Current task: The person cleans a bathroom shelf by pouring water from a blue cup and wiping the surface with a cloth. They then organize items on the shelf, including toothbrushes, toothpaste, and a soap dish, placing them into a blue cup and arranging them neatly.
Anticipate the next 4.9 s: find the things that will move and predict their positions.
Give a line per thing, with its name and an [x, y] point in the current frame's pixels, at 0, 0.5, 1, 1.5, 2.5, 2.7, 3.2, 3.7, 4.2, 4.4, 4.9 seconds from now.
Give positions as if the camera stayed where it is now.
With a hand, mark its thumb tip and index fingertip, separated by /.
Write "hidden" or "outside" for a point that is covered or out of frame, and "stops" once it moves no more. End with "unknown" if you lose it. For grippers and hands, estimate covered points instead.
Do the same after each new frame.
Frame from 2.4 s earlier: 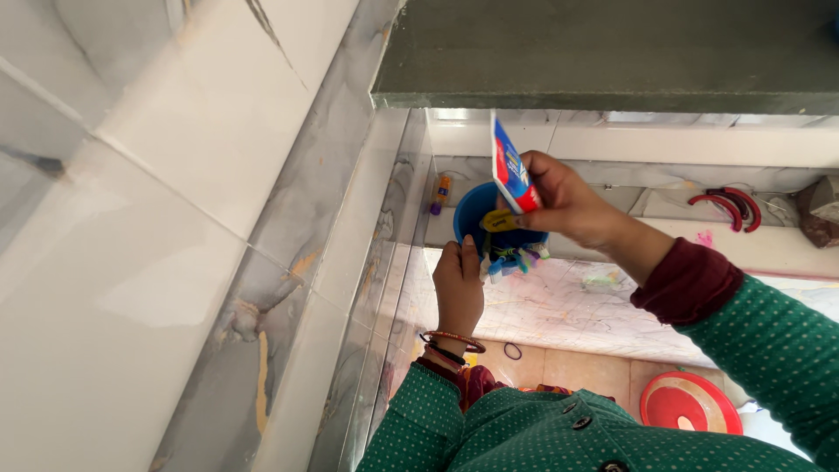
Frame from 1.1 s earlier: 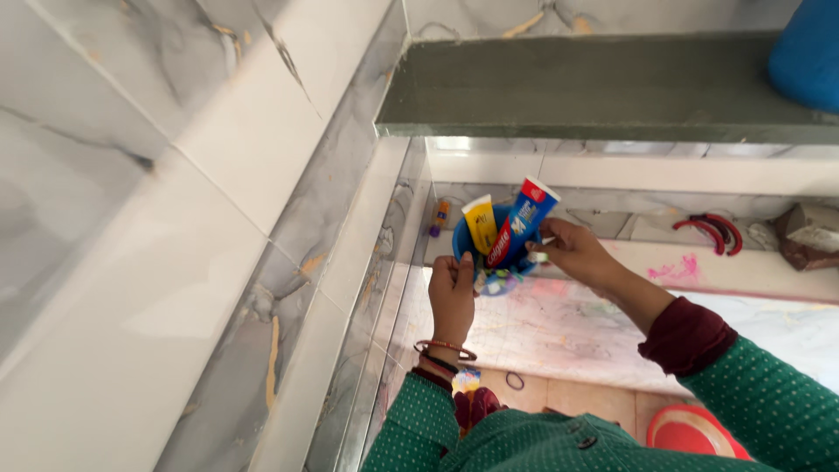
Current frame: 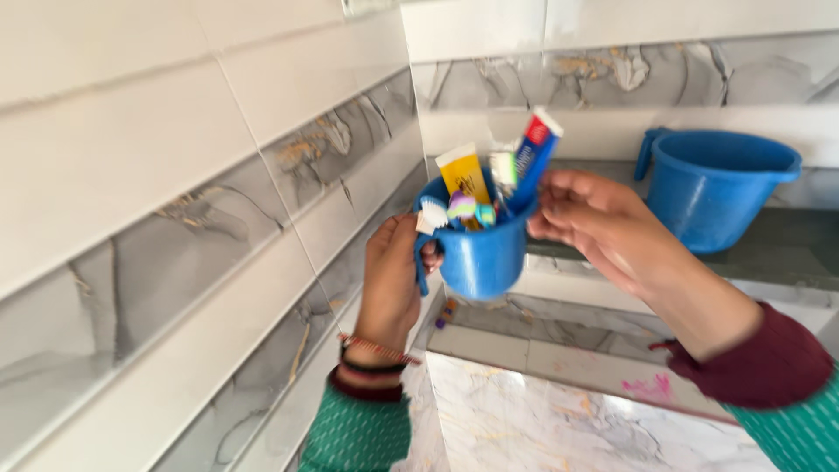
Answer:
blue toothbrush mug: [477, 244] [455, 196] [451, 186] [442, 179] stops
left hand: [415, 216]/[427, 227] [425, 167]/[427, 181] [425, 161]/[428, 174] [480, 242]/[474, 239] [558, 424]/[555, 404] [516, 382]/[512, 366] [560, 341]/[564, 334] [579, 347]/[578, 351] [578, 373]/[579, 371] [579, 378]/[580, 377] [603, 388]/[603, 387]
right hand: [553, 212]/[530, 190] [476, 220]/[484, 175] [465, 243]/[485, 186] [527, 264]/[528, 249] [618, 410]/[620, 409] [609, 402]/[613, 400] [646, 401]/[653, 397] [721, 409]/[721, 410] [703, 367]/[703, 361] [700, 362]/[697, 362] [696, 366]/[693, 363]

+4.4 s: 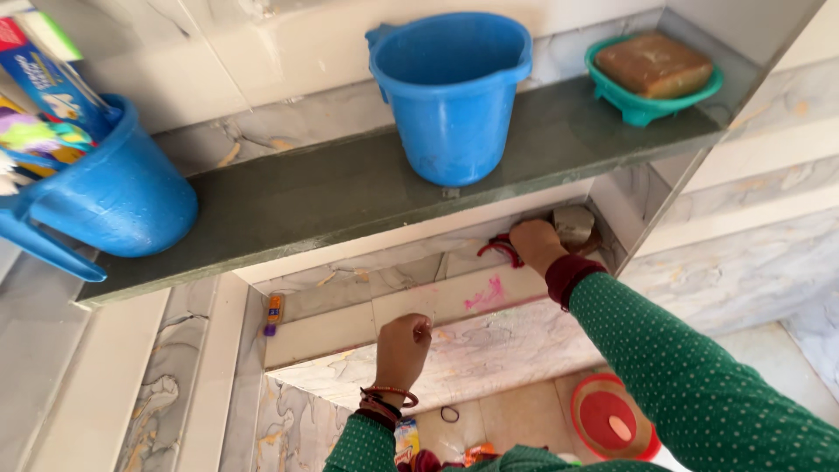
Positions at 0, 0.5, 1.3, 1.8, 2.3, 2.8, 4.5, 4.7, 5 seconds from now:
blue plastic water mug: [451, 96] [451, 96] [451, 96] [451, 96] [451, 96] [451, 96] [457, 104] [500, 113] [685, 280]
metal safety pins: hidden hidden hidden [519, 260] [602, 200] outside hidden hidden hidden
left hand: [428, 328]/[428, 326] [450, 329]/[450, 327] [453, 319]/[452, 318] [507, 267]/[511, 259] [596, 202]/[600, 192] outside [473, 119]/[449, 96] [529, 169]/[507, 153] [743, 355]/[721, 319]
right hand: [524, 241]/[523, 240] [521, 250]/[519, 247] [528, 251]/[527, 249] [528, 256]/[521, 256] [612, 189]/[601, 189] outside unknown

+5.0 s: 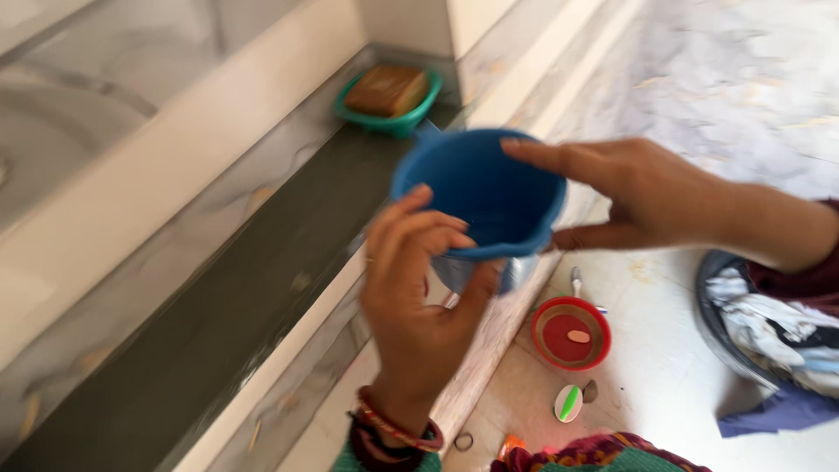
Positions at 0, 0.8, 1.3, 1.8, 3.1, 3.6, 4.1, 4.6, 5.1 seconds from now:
blue plastic water mug: [480, 205] outside outside outside outside outside outside outside outside
left hand: [492, 258]/[462, 248] outside outside outside [822, 197]/[803, 206] outside [820, 210]/[801, 213] outside/[836, 177] outside
right hand: [556, 254]/[507, 143] outside outside outside outside outside outside outside outside

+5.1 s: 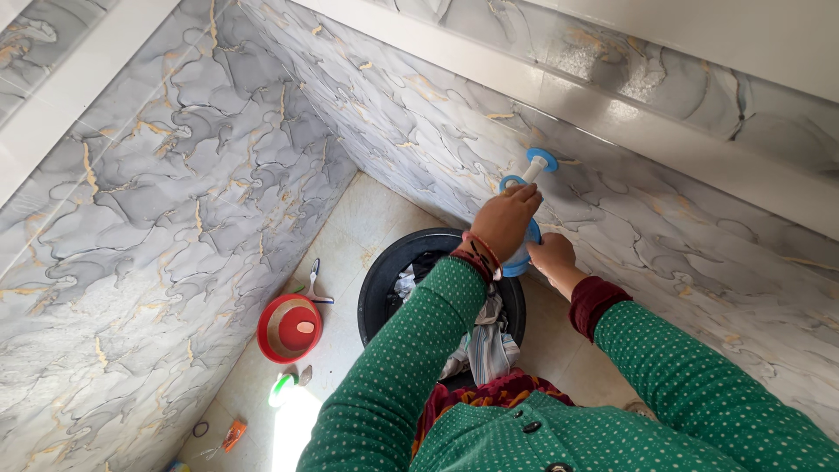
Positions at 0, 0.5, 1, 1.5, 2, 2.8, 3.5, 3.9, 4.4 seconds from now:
blue plastic water mug: [522, 252] [519, 257] [509, 247] [497, 259] [398, 294] outside outside outside outside
blue tap handle: [514, 187] [519, 185] [506, 187] [507, 205] [507, 205] hidden hidden hidden hidden
left hand: [521, 215]/[539, 192] [524, 212]/[544, 192] [501, 217]/[518, 203] [489, 222]/[497, 202] [377, 307]/[357, 300] outside outside outside outside
right hand: [529, 245]/[533, 256] [529, 250]/[535, 261] [530, 249]/[537, 258] [515, 260]/[520, 271] [426, 293]/[435, 299] outside outside outside outside

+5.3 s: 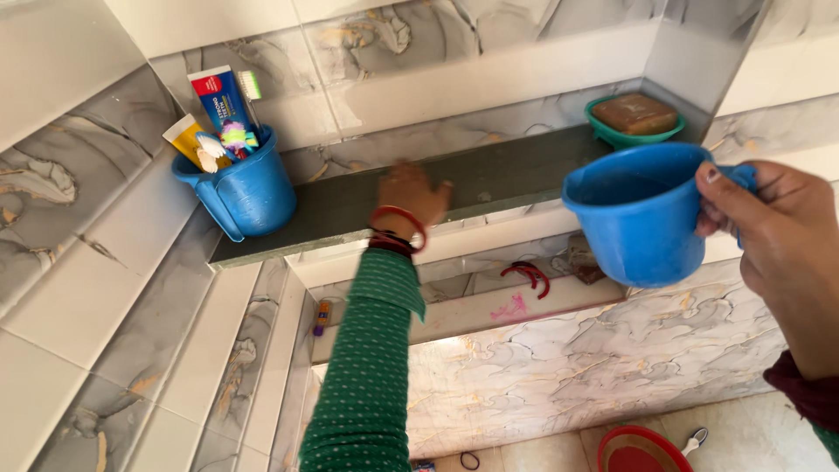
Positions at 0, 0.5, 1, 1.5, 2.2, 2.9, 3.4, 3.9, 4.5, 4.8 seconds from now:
blue plastic water mug: [640, 214] [691, 249] [712, 279] [676, 319] [519, 342] [461, 279] [476, 279] stops
small orange bottle with purple cap: [321, 317] [321, 317] [321, 317] [321, 317] [321, 317] [370, 310] [405, 305] [434, 307] [422, 284] [430, 277]
left hand: [446, 184]/[412, 162] [502, 167]/[498, 155] [572, 203]/[590, 187] [535, 215]/[523, 172] [451, 336]/[443, 332] [359, 332]/[341, 308] [423, 309]/[416, 306] [431, 286]/[428, 293] [411, 268]/[414, 286] [414, 257]/[423, 291]
right hand: [710, 172]/[710, 200] [780, 219]/[771, 234] [795, 259]/[789, 275] [738, 302]/[743, 324] [531, 316]/[543, 326] [486, 263]/[490, 260] [447, 274]/[451, 282] [459, 277]/[464, 277] [427, 308]/[411, 266] [431, 303]/[417, 273]

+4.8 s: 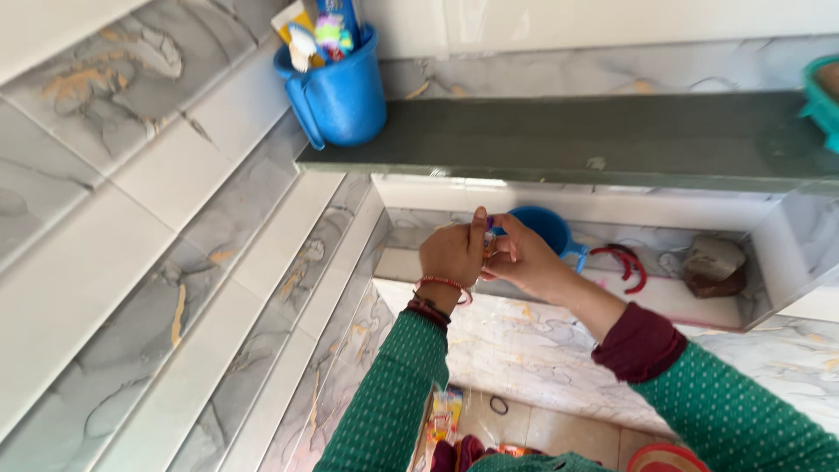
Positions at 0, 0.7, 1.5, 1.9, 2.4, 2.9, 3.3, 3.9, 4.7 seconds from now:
blue plastic water mug: [541, 233] [541, 233] [541, 233] [541, 233] [541, 233] [541, 233] [542, 246] [493, 215] [547, 255]
small orange bottle with purple cap: [489, 239] [715, 56] [745, 77] [758, 86] [758, 86] [758, 86] hidden hidden hidden
left hand: [480, 212]/[479, 247] [569, 216]/[576, 173] [568, 230]/[582, 162] [573, 230]/[584, 163] [580, 226]/[589, 157] [485, 275]/[465, 245] [491, 290]/[476, 266] [477, 203]/[436, 197] [453, 256]/[424, 233]
right hand: [482, 264]/[478, 229] [690, 84]/[716, 61] [742, 105]/[806, 18] [754, 107]/outside [814, 113]/outside [563, 262]/[587, 242] [551, 278]/[553, 275] [509, 187]/[510, 192] [568, 249]/[570, 278]

